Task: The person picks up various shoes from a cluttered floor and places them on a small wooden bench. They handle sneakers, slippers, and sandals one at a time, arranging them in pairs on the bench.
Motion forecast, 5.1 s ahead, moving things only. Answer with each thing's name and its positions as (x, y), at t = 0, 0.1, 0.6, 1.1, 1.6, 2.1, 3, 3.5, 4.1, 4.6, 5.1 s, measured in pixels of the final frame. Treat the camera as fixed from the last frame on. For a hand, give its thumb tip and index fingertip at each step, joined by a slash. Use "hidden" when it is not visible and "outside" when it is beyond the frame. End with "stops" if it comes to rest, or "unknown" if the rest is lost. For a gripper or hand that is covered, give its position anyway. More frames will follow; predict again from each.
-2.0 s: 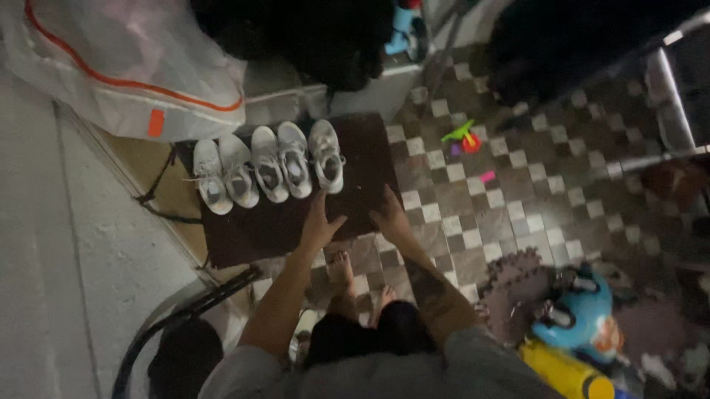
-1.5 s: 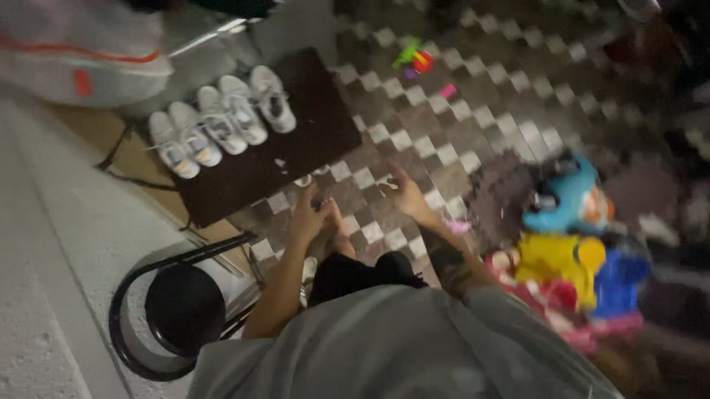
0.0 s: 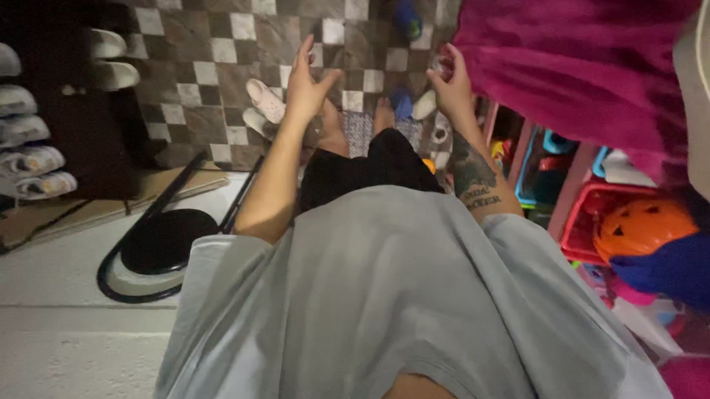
brown strap sandal: hidden hidden (278, 154) (278, 154) (278, 154) (272, 156) (251, 150) (164, 138) (136, 77) outside outside
brown strap sandal: hidden hidden (286, 137) (286, 137) (286, 137) (277, 137) (268, 130) (198, 126) (185, 127) (113, 17) outside
left hand: (338, 76)/(309, 38) (355, 84)/(327, 46) (347, 115)/(317, 87) (264, 149)/(235, 142) (270, 165)/(254, 170) (286, 153)/(276, 155) (270, 151)/(261, 150) (187, 144)/(183, 140) (169, 86)/(162, 74) (77, 30)/outside (29, 51)/outside
right hand: (431, 74)/(447, 48) (438, 83)/(456, 56) (422, 94)/(433, 70) (332, 103)/(328, 80) (281, 131)/(274, 119) (291, 145)/(282, 140) (278, 136)/(275, 129) (209, 119)/(208, 110) (177, 76)/(156, 59) outside outside

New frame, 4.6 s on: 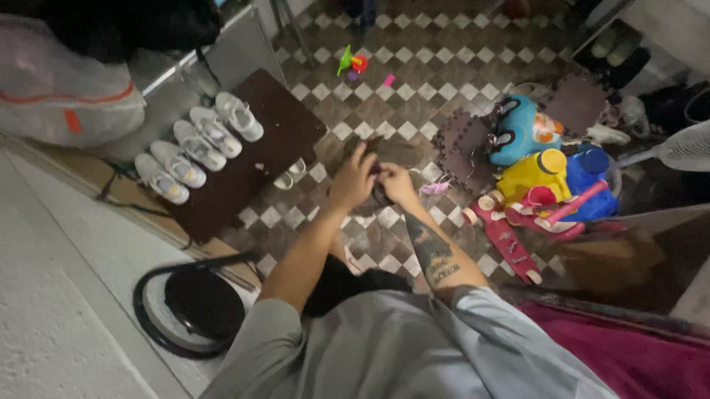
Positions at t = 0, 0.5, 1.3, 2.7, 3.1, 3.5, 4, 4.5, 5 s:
brown strap sandal: (383, 155) (328, 130) (266, 141) (219, 222) (201, 207) (196, 219) (196, 219) (196, 219) hidden
brown strap sandal: (383, 183) (355, 143) (289, 129) (231, 201) (220, 192) (213, 205) (213, 205) (213, 205) hidden
left hand: (373, 177)/(373, 155) (315, 153)/(297, 132) (268, 153)/(245, 141) (208, 230)/(198, 223) (213, 198)/(191, 197) (211, 157)/(187, 147) (271, 119)/(260, 102) (351, 93)/(343, 74) (403, 71)/(396, 43)
right hand: (379, 175)/(378, 166) (345, 138)/(347, 133) (287, 132)/(289, 139) (226, 219)/(221, 214) (223, 186)/(225, 180) (243, 131)/(245, 126) (328, 100)/(329, 96) (403, 83)/(405, 79) (452, 70)/(457, 66)

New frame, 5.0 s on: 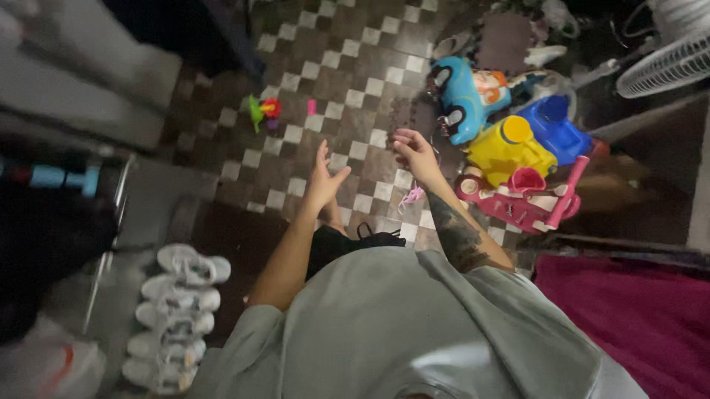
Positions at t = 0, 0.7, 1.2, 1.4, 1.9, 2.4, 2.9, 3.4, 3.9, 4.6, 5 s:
large brown foam puzzle mat: (507, 40) (507, 40) (507, 40) (507, 40) (507, 40) (507, 40) (507, 40) (507, 40) (507, 40) (509, 50) (536, 64)
left hand: (348, 170)/(322, 141) (353, 62)/(346, 28) outside outside outside outside outside outside outside (475, 20)/(487, 17) (485, 24)/(502, 18)
right hand: (397, 144)/(398, 133) (396, 62)/(403, 52) (410, 2)/outside outside outside outside outside outside (487, 23)/(497, 29) (478, 39)/(497, 39) (490, 40)/(505, 40)

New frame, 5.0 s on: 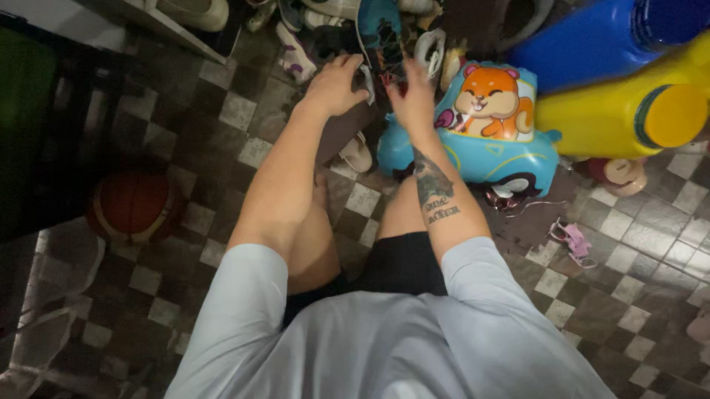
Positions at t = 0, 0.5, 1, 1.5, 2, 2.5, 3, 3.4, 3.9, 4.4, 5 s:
white lace-up sneaker: (365, 82) (365, 82) (356, 85) (348, 73) (353, 43) (362, 143) hidden hidden hidden hidden hidden
small dark brown foam mat: (343, 127) (279, 100) (255, 112) stops
left hand: (364, 96)/(359, 53) (343, 93)/(329, 50) (338, 98)/(323, 59) (341, 97)/(330, 58) (353, 110)/(346, 67) (367, 113)/(370, 97) (360, 176)/(316, 92) outside outside/(427, 374) unknown
right hand: (391, 86)/(407, 58) (337, 106)/(333, 104) (356, 126)/(359, 111) (363, 111)/(359, 100) (379, 143)/(373, 112) (458, 264)/(436, 219) outside outside unknown

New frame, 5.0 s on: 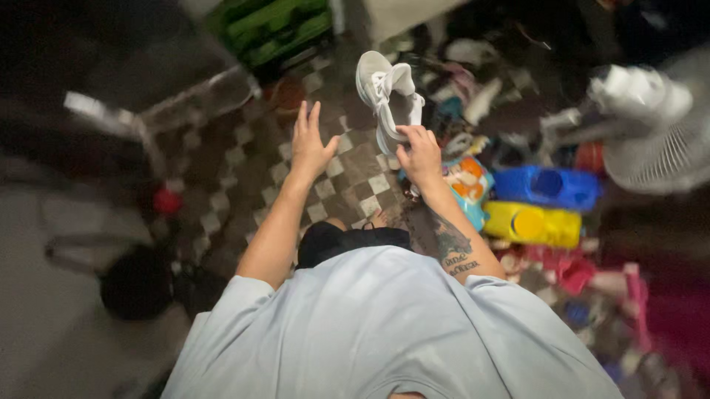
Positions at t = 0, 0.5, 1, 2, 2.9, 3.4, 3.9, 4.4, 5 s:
white lace-up sneaker: (388, 100) (271, 232) (238, 376) outside outside outside outside outside outside
left hand: (338, 139)/(315, 101) (275, 253)/(235, 247) (263, 355)/(216, 375) outside outside outside outside outside outside
right hand: (400, 148)/(398, 128) (320, 230)/(304, 225) (293, 338)/(276, 341) outside outside outside outside outside outside

